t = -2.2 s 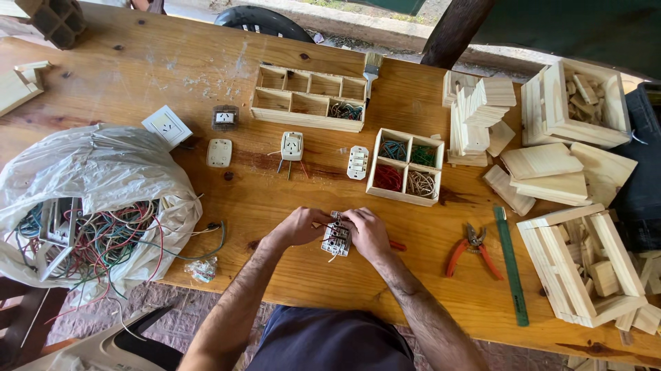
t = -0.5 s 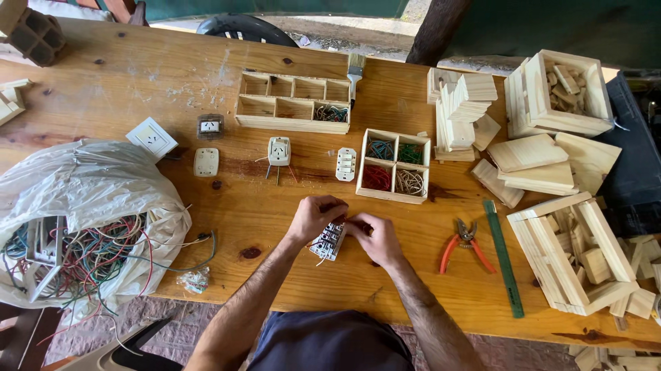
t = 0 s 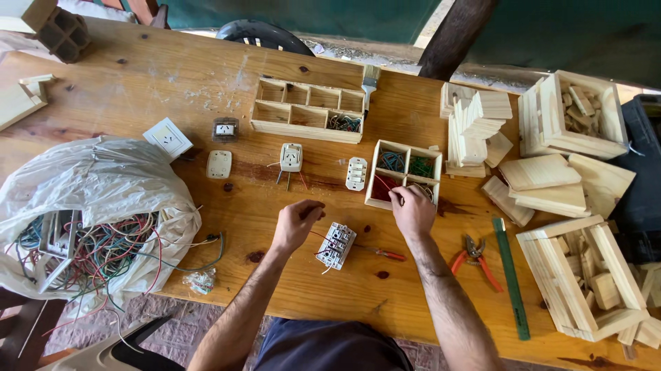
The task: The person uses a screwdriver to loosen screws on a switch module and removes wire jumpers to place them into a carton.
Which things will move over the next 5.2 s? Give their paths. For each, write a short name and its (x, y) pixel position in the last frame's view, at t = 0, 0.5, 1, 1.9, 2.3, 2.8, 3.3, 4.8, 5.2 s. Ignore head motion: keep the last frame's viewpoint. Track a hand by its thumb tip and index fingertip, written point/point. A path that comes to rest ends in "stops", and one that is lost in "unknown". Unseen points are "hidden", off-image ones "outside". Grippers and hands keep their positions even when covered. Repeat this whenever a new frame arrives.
red-handled screwdriver: (379, 251) (379, 251) (379, 251) (380, 270) (376, 273) (374, 271) (377, 273) (374, 264) (370, 265)
left hand: (321, 211)/(325, 205) (311, 216)/(313, 210) (321, 240)/(320, 229) (332, 259)/(336, 245) (339, 265)/(339, 244) stops
right hand: (390, 192)/(394, 191) (381, 203)/(381, 204) (350, 246)/(351, 240) (375, 268)/(375, 261) (372, 270)/(372, 265) (371, 271)/(371, 268) (372, 269)/(372, 267) (364, 261)/(372, 263) (364, 266)/(373, 262)

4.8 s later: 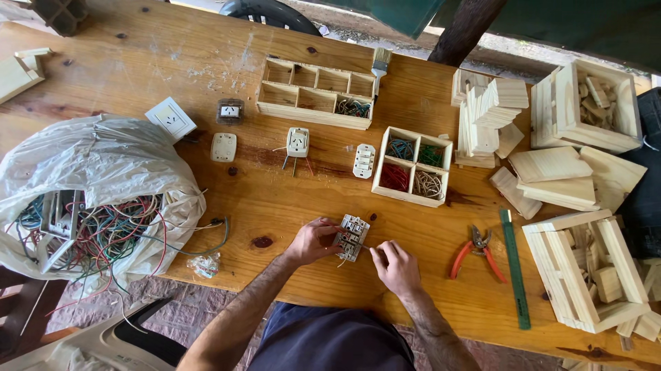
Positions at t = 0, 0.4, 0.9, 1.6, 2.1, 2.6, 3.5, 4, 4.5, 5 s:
red-handled screwdriver: (381, 253) (377, 253) (386, 249) (397, 244) (397, 244) (397, 244) (397, 244) (397, 244) (394, 239) (398, 243)
short red jumper wire: hidden hidden hidden hidden (348, 213) (359, 216) (394, 173) (395, 177) hidden hidden
left hand: (346, 251)/(346, 231) (347, 252)/(346, 230) (346, 252)/(343, 231) (346, 249)/(346, 228) (348, 223)/(349, 206) (358, 208)/(359, 203) (326, 212)/(329, 207) (323, 229)/(336, 219) (343, 252)/(345, 239) (345, 248)/(346, 240)
right hand: (370, 250)/(378, 252) (369, 255)/(379, 251) (370, 233)/(375, 231) (348, 233)/(351, 231) (356, 226)/(357, 223) (357, 233)/(358, 228) (399, 184)/(402, 185) (386, 197)/(386, 197) (388, 244)/(394, 234) (396, 247)/(400, 240)

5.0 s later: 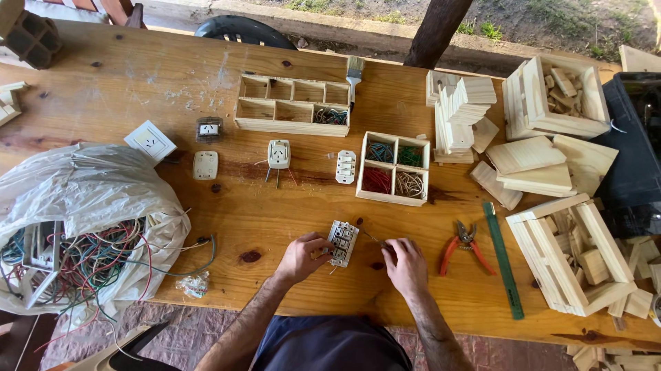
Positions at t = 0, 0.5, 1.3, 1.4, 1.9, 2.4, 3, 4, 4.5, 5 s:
red-handled screwdriver: (384, 246) (371, 265) (370, 264) (370, 265) (370, 265) (371, 264) (371, 265) (375, 268) (372, 267) (376, 263)
right hand: (384, 250)/(387, 242) (374, 271)/(374, 266) (375, 269)/(373, 263) (375, 268)/(373, 265) (377, 263)/(374, 274) (374, 264)/(371, 268) (372, 270)/(373, 263) (365, 268)/(370, 263) (364, 265)/(369, 263) (367, 262)/(374, 256)

